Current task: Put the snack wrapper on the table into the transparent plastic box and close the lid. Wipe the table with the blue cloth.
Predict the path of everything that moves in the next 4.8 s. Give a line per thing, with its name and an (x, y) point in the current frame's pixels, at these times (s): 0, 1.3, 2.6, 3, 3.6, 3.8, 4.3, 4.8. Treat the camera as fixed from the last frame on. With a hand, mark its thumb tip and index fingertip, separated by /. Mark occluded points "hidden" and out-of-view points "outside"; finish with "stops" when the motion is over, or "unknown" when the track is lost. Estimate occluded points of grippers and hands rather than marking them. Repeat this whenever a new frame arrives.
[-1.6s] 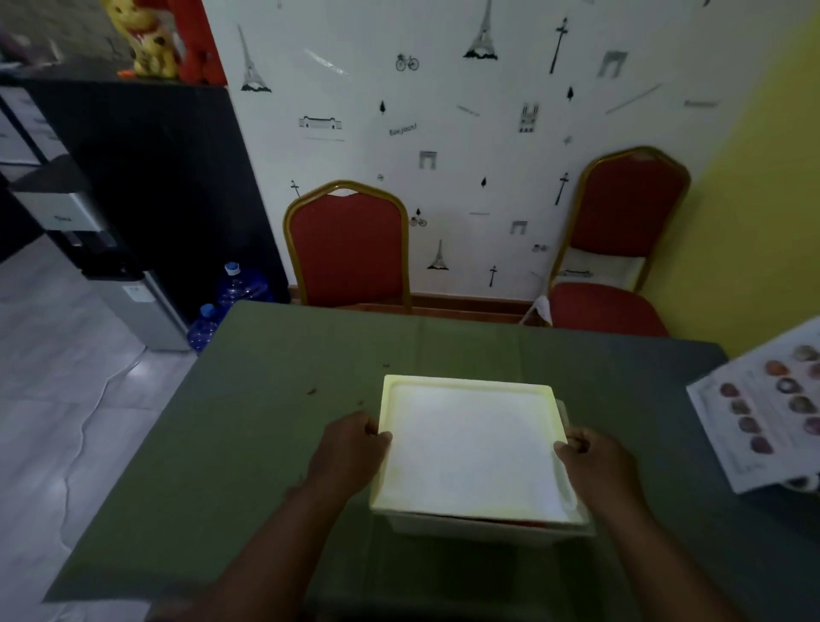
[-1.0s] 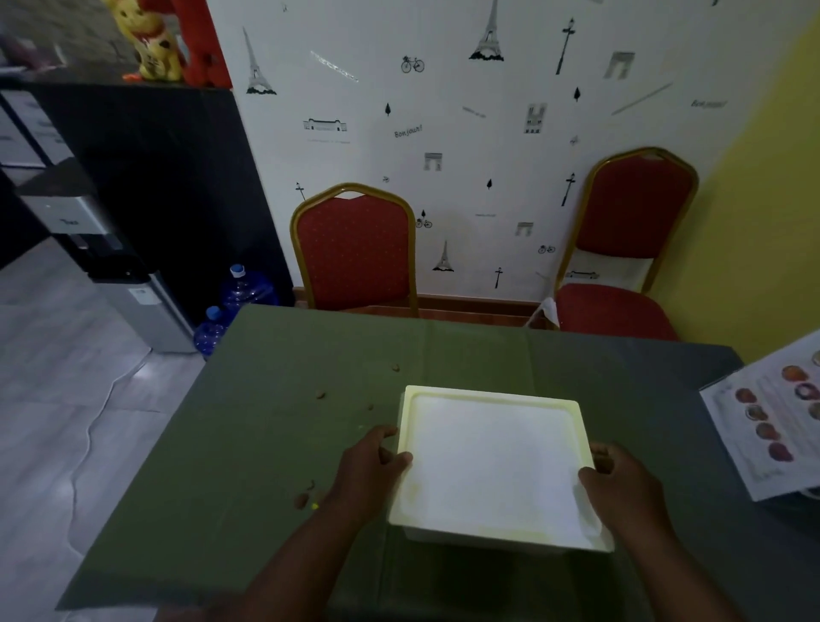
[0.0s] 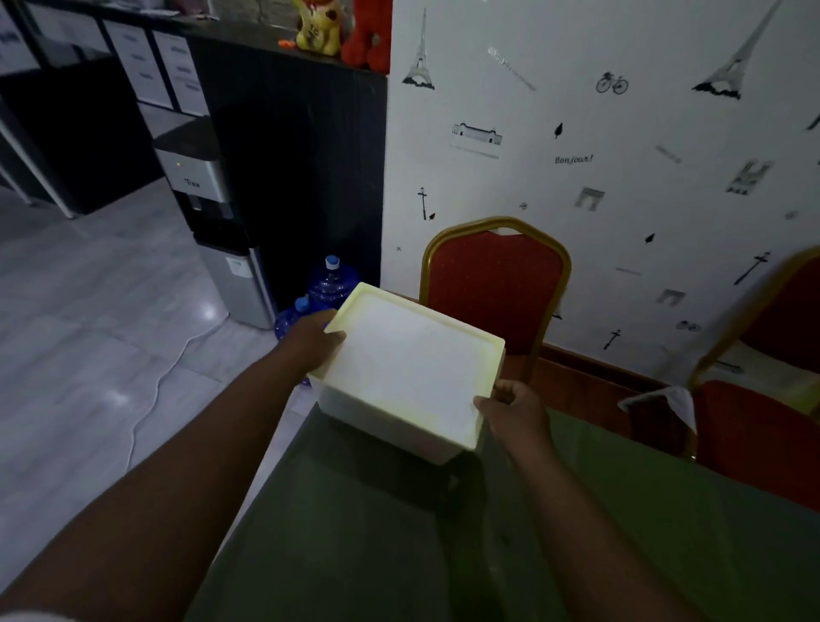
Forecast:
transparent plastic box: (397, 404) hidden hidden (404, 383) stops
blue cloth: hidden hidden outside outside outside outside (605, 554) (544, 503)
left hand: (343, 330)/(336, 311) outside outside outside outside/(578, 612) outside/(500, 574) (470, 608)/(455, 556) (396, 574)/(372, 534)
right hand: (476, 396)/(493, 382) outside outside outside outside outside (601, 542)/(596, 519) (543, 496)/(535, 482)

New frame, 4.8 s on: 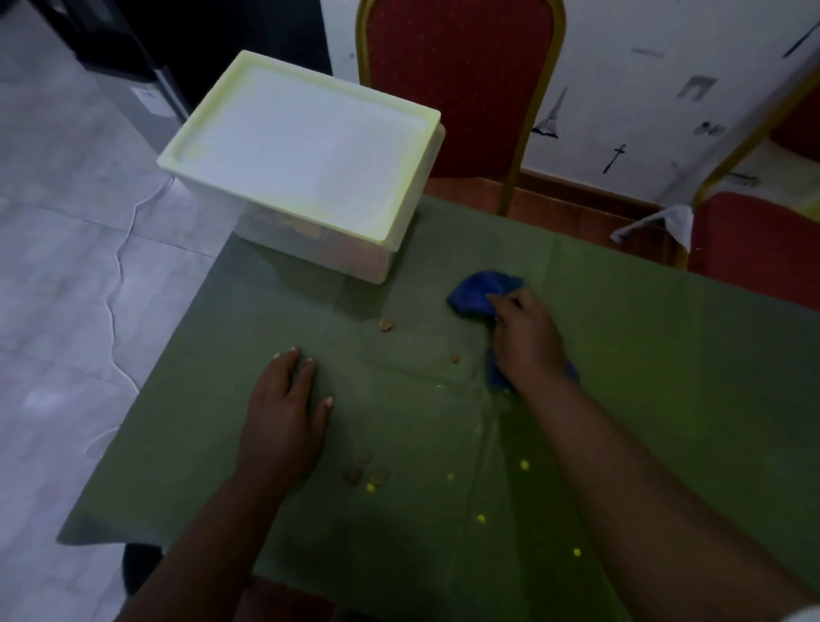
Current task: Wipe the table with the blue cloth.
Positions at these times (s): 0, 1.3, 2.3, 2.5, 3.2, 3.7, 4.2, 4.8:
blue cloth: (493, 318) (418, 322) (375, 470) (310, 441) (301, 408) (361, 346) (318, 399) (344, 386)
brown food scraps: (364, 475) (364, 475) (364, 475) (274, 438) (287, 456) (279, 469) stops
left hand: (328, 399)/(306, 366) (249, 456)/(229, 428) (237, 494)/(224, 465) (228, 494)/(214, 464) (217, 499)/(202, 471) (261, 546)/(233, 517) (220, 562)/(195, 529) outside
right hand: (499, 314)/(491, 302) (418, 318)/(405, 299) (355, 458)/(353, 426) (284, 426)/(281, 397) (285, 422)/(265, 408) (345, 350)/(325, 337) (283, 444)/(279, 397) (97, 609)/(126, 580)

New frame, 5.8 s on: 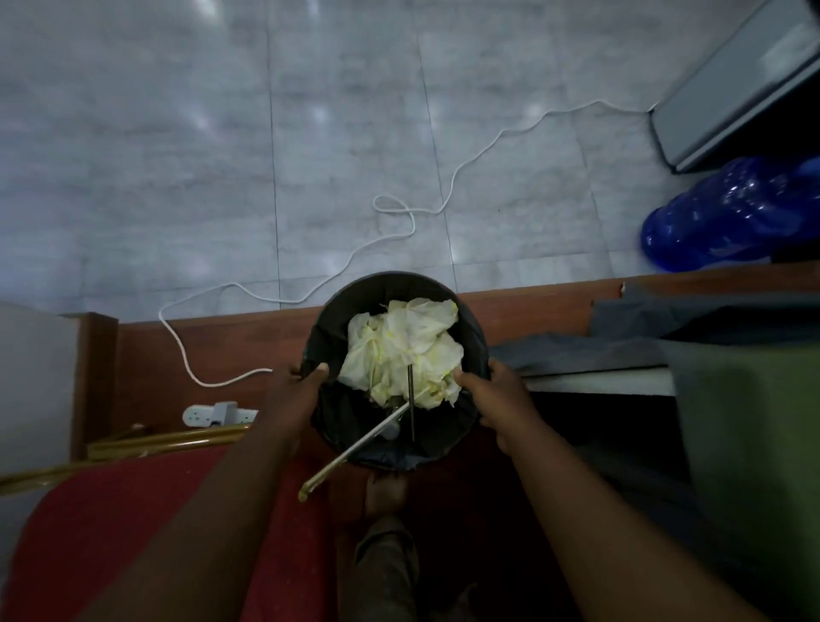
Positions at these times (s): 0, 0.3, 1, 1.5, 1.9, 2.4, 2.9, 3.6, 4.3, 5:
black trash bin with tissues: (396, 369) (414, 462) outside outside outside outside (555, 606) (560, 600) outside (440, 524)
left hand: (328, 361)/(319, 375) (273, 501)/(257, 478) outside outside outside outside outside outside outside (290, 595)/(286, 558)
right hand: (454, 368)/(463, 360) (558, 497)/(556, 436) outside outside outside outside outside outside outside (599, 573)/(636, 475)

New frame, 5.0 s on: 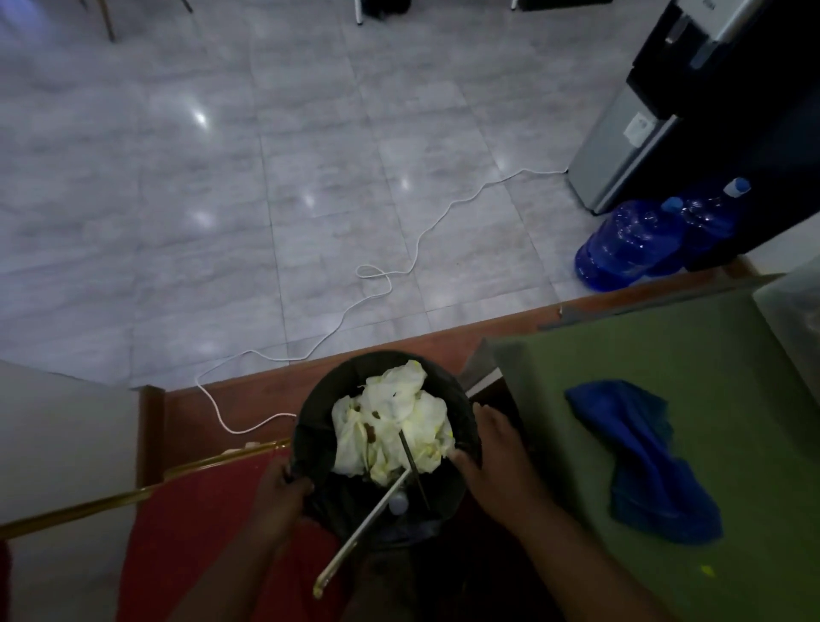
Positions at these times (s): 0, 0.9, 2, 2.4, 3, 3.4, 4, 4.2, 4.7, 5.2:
blue cloth: (641, 459) (641, 459) (641, 459) (635, 440) (702, 442) (655, 488) (679, 536) (753, 581) (675, 573) outside
black trash bin with tissues: (386, 445) (388, 391) (399, 387) stops
left hand: (313, 488)/(310, 475) (360, 387)/(357, 391) (435, 427)/(410, 399) (603, 511)/(595, 463) (623, 439)/(603, 388) (688, 464)/(681, 418) (700, 484)/(671, 439) (703, 501)/(665, 443) (694, 509)/(659, 443) (744, 563)/(717, 502)
right hand: (452, 445)/(477, 404) (419, 389)/(426, 392) (482, 420)/(481, 399) (685, 511)/(684, 481) (733, 474)/(717, 442) (653, 503)/(663, 472) (707, 569)/(700, 536) (793, 615)/(788, 590) (731, 613)/(709, 591) outside

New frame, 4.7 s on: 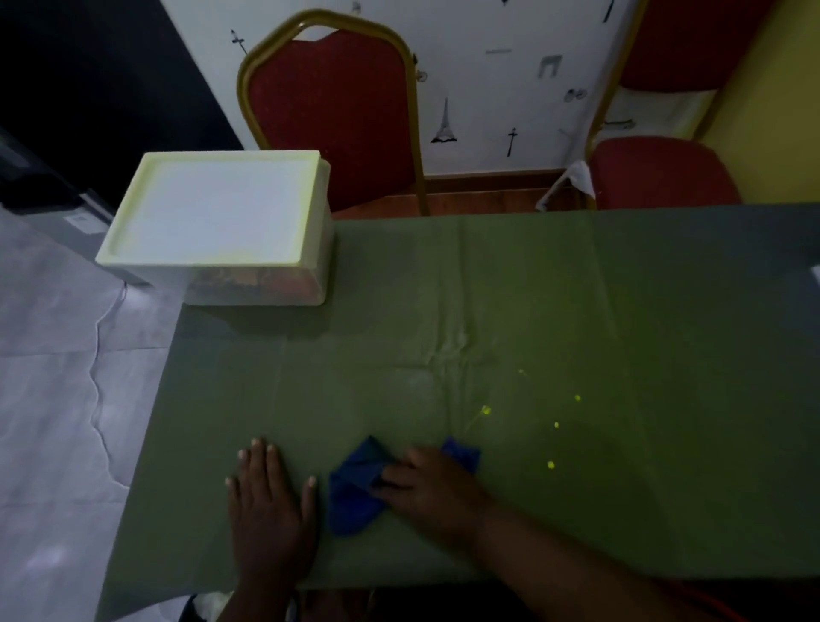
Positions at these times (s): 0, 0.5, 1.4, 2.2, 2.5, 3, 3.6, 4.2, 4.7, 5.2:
blue cloth: (378, 481) (417, 491) (620, 368) (485, 497) (571, 354) (503, 330) (421, 336) (399, 380) (583, 329) (678, 322)
left hand: (310, 475)/(272, 457) (355, 454)/(327, 432) (383, 457)/(341, 431) (389, 457)/(343, 431) (386, 458)/(343, 430) (380, 464)/(340, 431) (381, 463)/(340, 429) stops
right hand: (382, 487)/(375, 485) (411, 499)/(405, 478) (615, 393)/(609, 363) (487, 516)/(475, 499) (568, 382)/(561, 344) (495, 334)/(496, 322) (408, 348)/(413, 352) (379, 405)/(384, 395) (557, 340)/(569, 348) (667, 339)/(665, 319)

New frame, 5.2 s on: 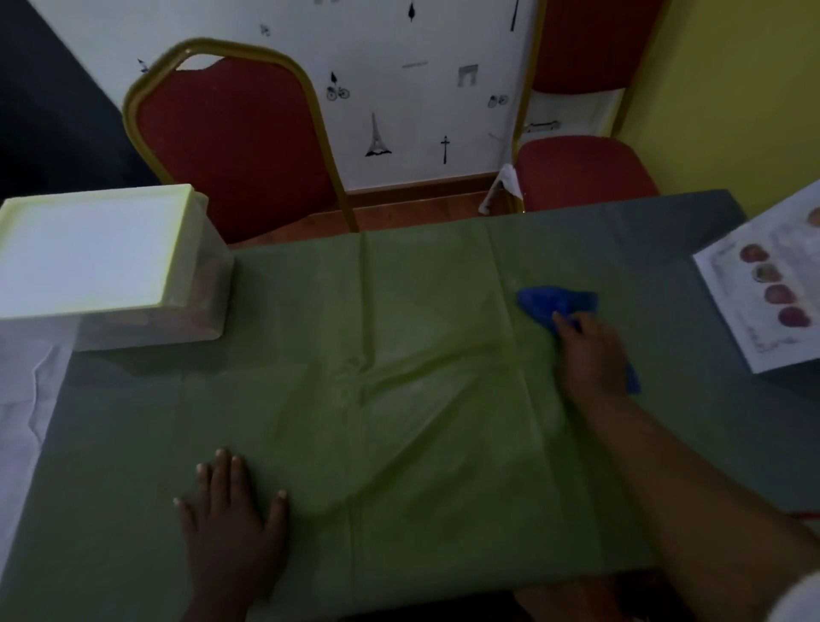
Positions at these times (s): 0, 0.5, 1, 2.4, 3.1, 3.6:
blue cloth: (566, 321) (529, 397) (526, 514) (792, 518) outside outside
left hand: (282, 493)/(238, 466) (406, 452)/(364, 427) (417, 456)/(365, 430) outside/(810, 482) outside outside
right hand: (558, 339)/(556, 319) (524, 420)/(531, 407) (540, 532)/(520, 518) (767, 539)/(721, 520) outside outside

